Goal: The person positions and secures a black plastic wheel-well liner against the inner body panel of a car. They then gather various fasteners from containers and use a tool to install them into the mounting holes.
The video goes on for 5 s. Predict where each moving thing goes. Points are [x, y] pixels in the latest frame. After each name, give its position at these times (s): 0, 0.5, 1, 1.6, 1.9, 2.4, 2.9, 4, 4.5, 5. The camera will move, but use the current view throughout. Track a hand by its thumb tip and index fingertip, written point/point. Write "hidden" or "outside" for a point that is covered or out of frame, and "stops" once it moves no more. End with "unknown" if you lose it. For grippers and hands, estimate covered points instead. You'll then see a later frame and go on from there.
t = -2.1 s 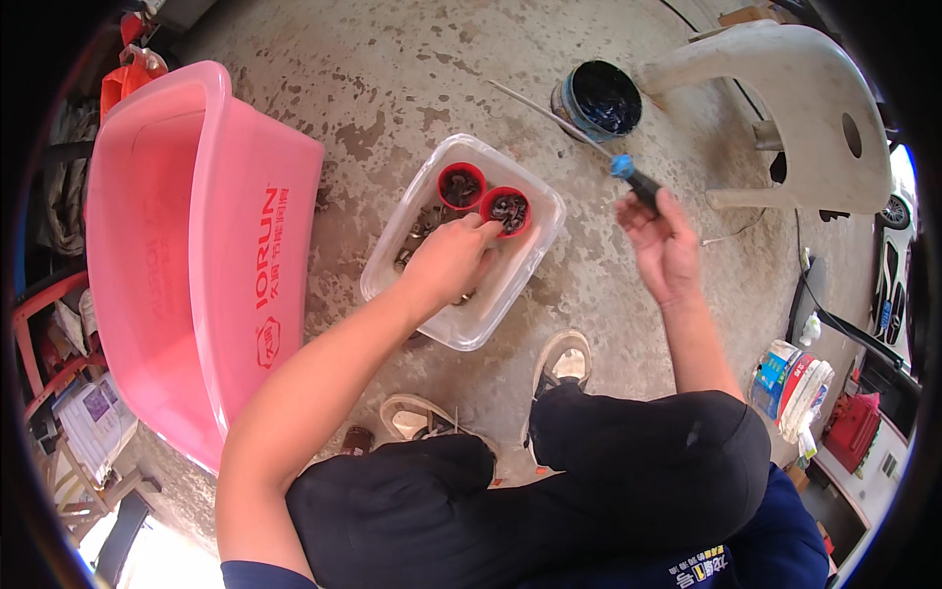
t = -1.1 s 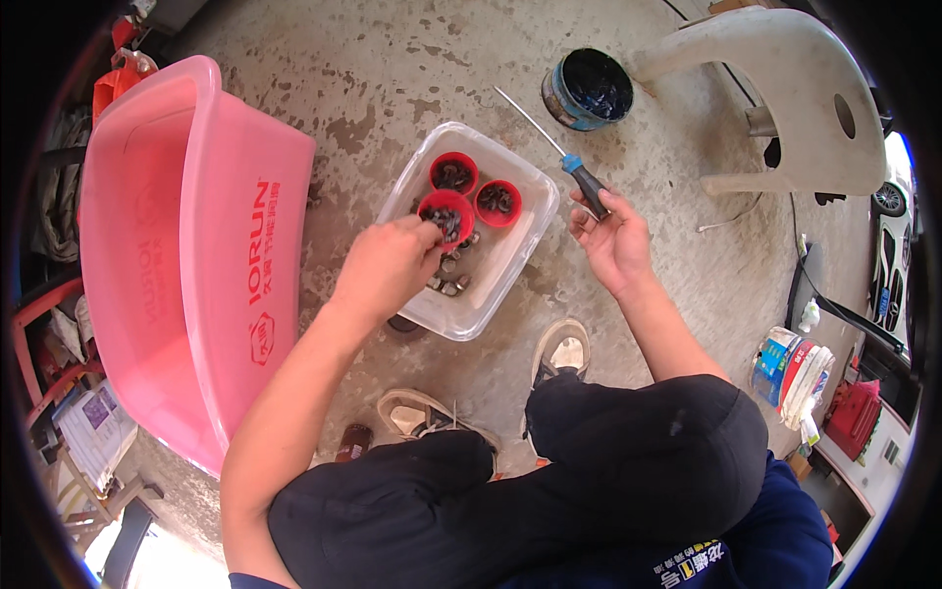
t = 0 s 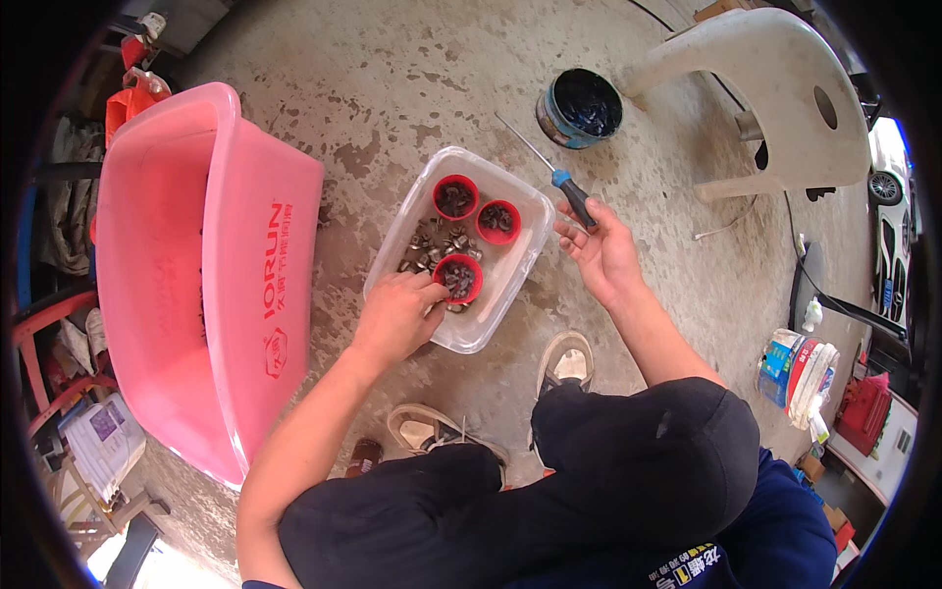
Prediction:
blue and black screwdriver: [555, 171] [553, 173] [546, 199] [547, 222] [542, 221] [554, 242] [564, 237] [559, 248] stops
right hand: [593, 202]/[583, 200] [590, 203]/[584, 199] [571, 226]/[572, 221] [561, 255]/[565, 248] [549, 246]/[556, 240] [554, 259]/[562, 246] [564, 263]/[575, 250] [556, 269]/[568, 255] stops

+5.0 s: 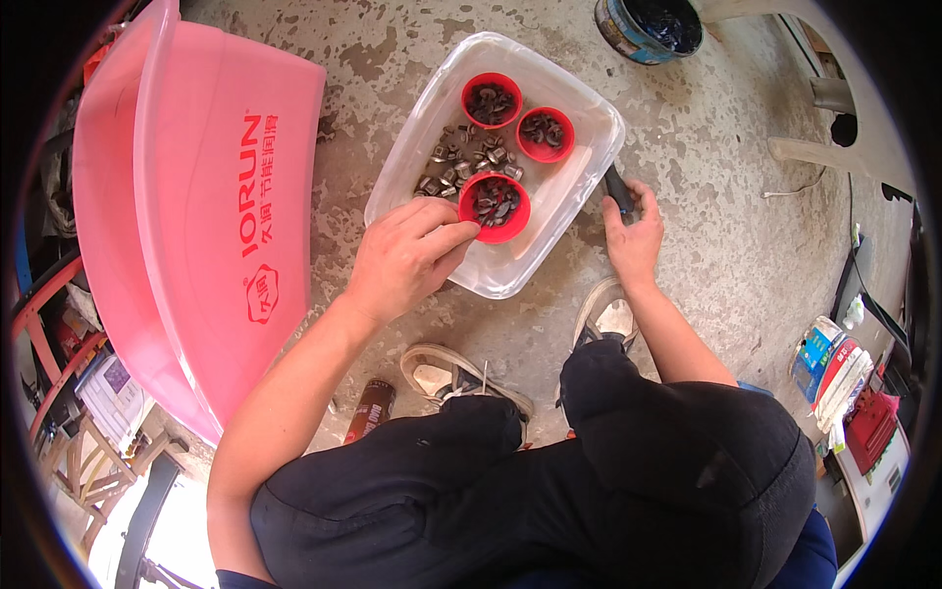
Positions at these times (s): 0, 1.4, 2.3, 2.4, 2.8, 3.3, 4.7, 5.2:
red plastic cup: [495, 208] [259, 203] [659, 74] [634, 210] [564, 264] [522, 354] stops
blue and black screwdriver: [615, 181] hidden [573, 241] [573, 241] [573, 241] hidden hidden hidden
handful of bolts and clips: [496, 202] hidden [383, 236] [380, 239] [412, 222] [438, 230] [450, 239] [454, 238]
left hand: [460, 243]/[470, 229] [228, 102]/[322, 23] [287, 128]/[396, 31] [281, 128]/[388, 33] [312, 117]/[456, 44] [339, 124]/[484, 59] [395, 157]/[512, 101] [398, 157]/[516, 102]
right hand: [610, 200]/[625, 185] [358, 259]/[305, 13] [732, 54]/[638, 32] [662, 150]/[608, 162] [564, 273]/[576, 239] [538, 207]/[519, 148] [632, 435]/[514, 368] [559, 316]/[546, 299]

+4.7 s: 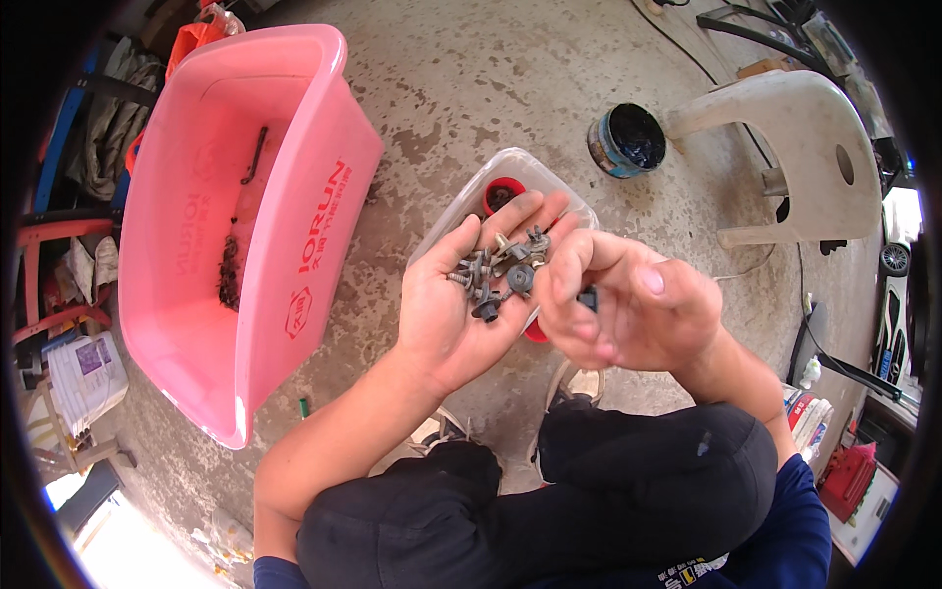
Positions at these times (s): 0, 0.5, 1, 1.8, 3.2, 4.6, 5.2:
red plastic cup: [536, 330] [536, 330] [536, 330] [536, 330] [536, 330] [545, 316] [532, 352]
handful of bolts and clips: [497, 271] [502, 269] [502, 274] [500, 272] [500, 249] [524, 408] hidden
left hand: [476, 216]/[543, 197] [481, 215]/[546, 198] [489, 219]/[546, 199] [485, 216]/[548, 203] [471, 208]/[537, 190] [548, 388]/[546, 405] [593, 401]/[593, 386]
right hand: [613, 317]/[560, 293] [571, 290]/[563, 286] [539, 294]/[543, 268] [529, 305]/[534, 282] [600, 280]/[603, 290] [545, 339]/[562, 300] [555, 404]/[543, 350]

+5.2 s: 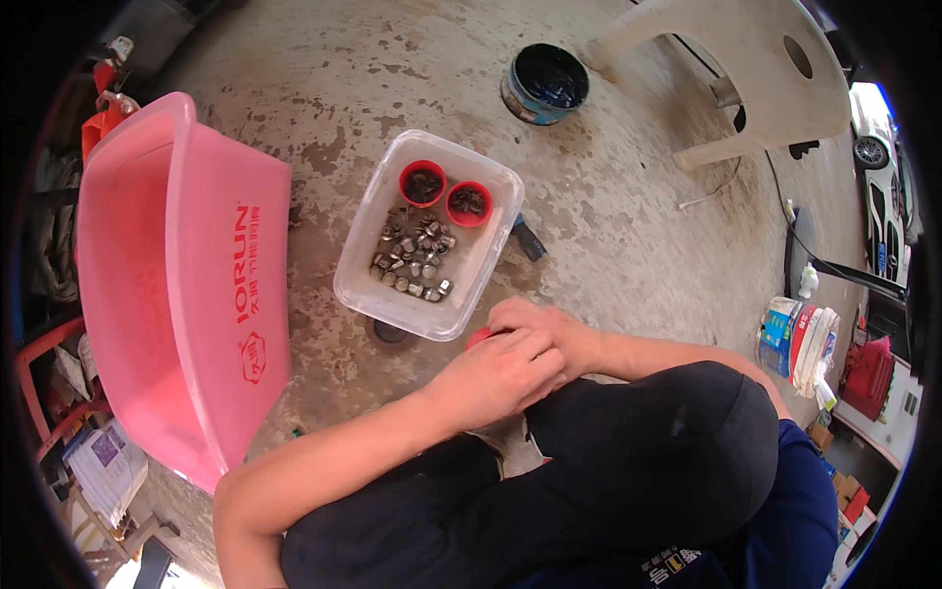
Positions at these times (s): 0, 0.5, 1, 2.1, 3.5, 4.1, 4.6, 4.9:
red plastic cup: [483, 340] [484, 323] [485, 303] hidden outside [762, 535] [725, 540] [723, 538]
blue and black screwdriver: [521, 227] [521, 227] [535, 224] outside [822, 577] [767, 525] [730, 527] [729, 525]
left hand: [557, 380]/[554, 365] [509, 363]/[526, 328] [463, 311]/[469, 266] unknown
right hand: [525, 387]/[494, 336] [505, 362]/[496, 300] [529, 233]/[545, 200] outside outside [731, 477]/[735, 468] [726, 473]/[730, 465] [723, 487]/[723, 480]

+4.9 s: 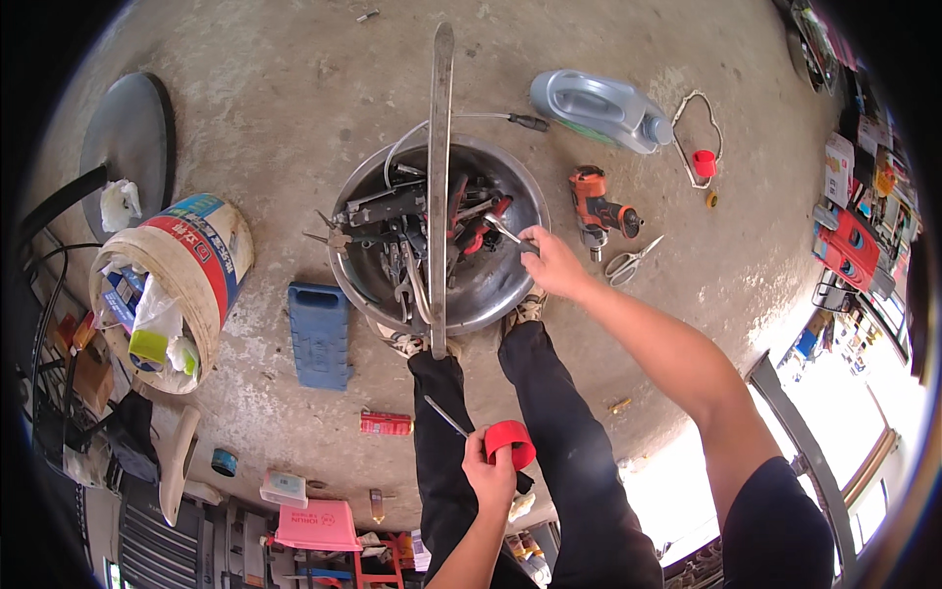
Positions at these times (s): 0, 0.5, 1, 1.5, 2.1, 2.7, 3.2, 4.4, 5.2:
red plastic cup: [509, 445] [519, 438] [528, 432] [525, 432] [507, 433] [509, 432] [506, 424] [492, 354] [480, 332]
blue and black screwdriver: [474, 443] [484, 437] [495, 430] [489, 430] [472, 434] [477, 417] [478, 415] [472, 366] [475, 387]
chrome ratchet wrench: hidden hidden hidden [512, 206] [511, 274] [507, 354] [530, 380] [605, 361] [559, 368]
metal socket extension bar: [503, 230] [462, 164] hidden hidden hidden hidden hidden [563, 365] [522, 380]
right hand: [528, 255]/[523, 232] [460, 173]/[468, 163] [449, 184]/[460, 163] [500, 215]/[515, 214] [462, 271]/[464, 275] [508, 376]/[513, 377] [517, 407]/[511, 413] [584, 370]/[580, 378] [539, 383]/[535, 390]

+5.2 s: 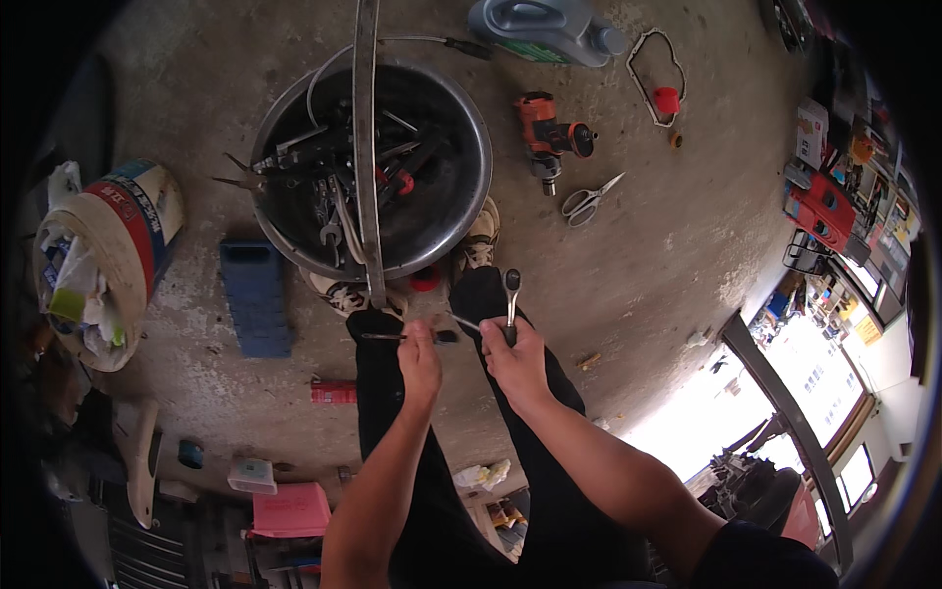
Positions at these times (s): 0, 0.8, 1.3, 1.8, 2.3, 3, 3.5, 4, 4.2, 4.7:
red plastic cup: [424, 278] [424, 278] [424, 278] [424, 278] [424, 278] [424, 278] [424, 278] [422, 263] [486, 283] [807, 381]
blue and black screwdriver: [419, 337] [410, 267] [396, 326] [390, 327] [401, 326] [429, 361] [412, 430] [366, 446] [420, 510] [767, 524]
handful of bolts and clips: hidden hidden hidden hidden hidden hidden hidden [420, 261] [476, 280] [797, 373]
chrome ratchet wrench: [511, 306] [514, 284] [451, 259] [447, 225] hidden hidden hidden hidden hidden hidden
metal socket extension bar: [468, 322] [483, 311] [428, 304] [409, 304] [390, 303] hidden hidden hidden hidden hidden
black-handled screwdriver: hidden hidden hidden hidden [431, 143] [485, 363] [441, 427] [392, 489] [443, 549] [739, 543]
left hand: [420, 321]/[434, 327] [438, 251]/[438, 250] [425, 305]/[427, 299] [380, 294]/[387, 288] [404, 295]/[400, 285] [421, 323]/[415, 305] [403, 385]/[402, 370] [352, 421]/[362, 406] [410, 495]/[409, 479] [801, 484]/[786, 493]
right hand: [488, 325]/[485, 335] [490, 301]/[484, 313] [433, 277]/[434, 292] [446, 232]/[461, 237] [438, 173]/[444, 144] [506, 387]/[512, 368] [456, 449]/[467, 447] [430, 261]/[435, 270] [489, 289]/[486, 289] [796, 387]/[786, 389]

